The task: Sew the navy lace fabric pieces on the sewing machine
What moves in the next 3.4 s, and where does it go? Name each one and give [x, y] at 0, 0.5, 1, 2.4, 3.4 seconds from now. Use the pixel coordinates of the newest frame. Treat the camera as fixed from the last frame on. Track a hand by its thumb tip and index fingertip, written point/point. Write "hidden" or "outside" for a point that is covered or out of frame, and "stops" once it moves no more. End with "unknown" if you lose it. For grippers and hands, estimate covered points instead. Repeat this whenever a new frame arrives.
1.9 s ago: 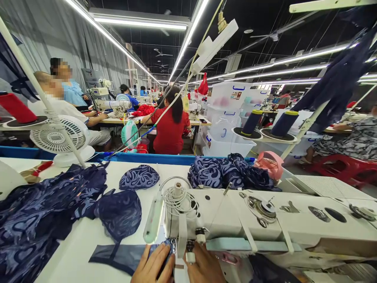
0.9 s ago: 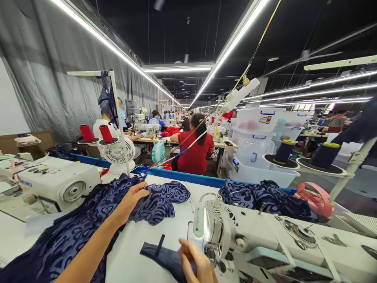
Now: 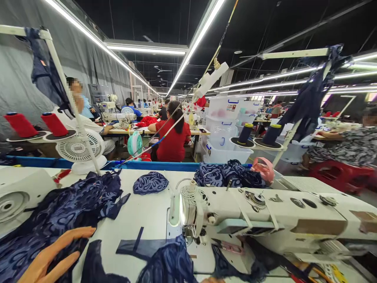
navy lace bra cup: [161, 236] [179, 252] [179, 259] hidden [175, 243]
navy lace and mesh bra band: [144, 249] [126, 254] [118, 258] [120, 260] [121, 252]
left hand: [76, 241]/[88, 233] [179, 263]/[179, 269] [173, 246]/[175, 249] [179, 256]/[184, 247] [179, 247]/[186, 239]

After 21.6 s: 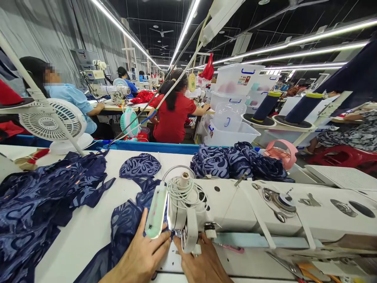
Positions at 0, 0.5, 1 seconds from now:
left hand: [160, 247]/[174, 240] [165, 242]/[173, 235] [156, 238]/[170, 232]
right hand: [186, 252]/[172, 235] [187, 247]/[175, 238] [198, 244]/[192, 230]

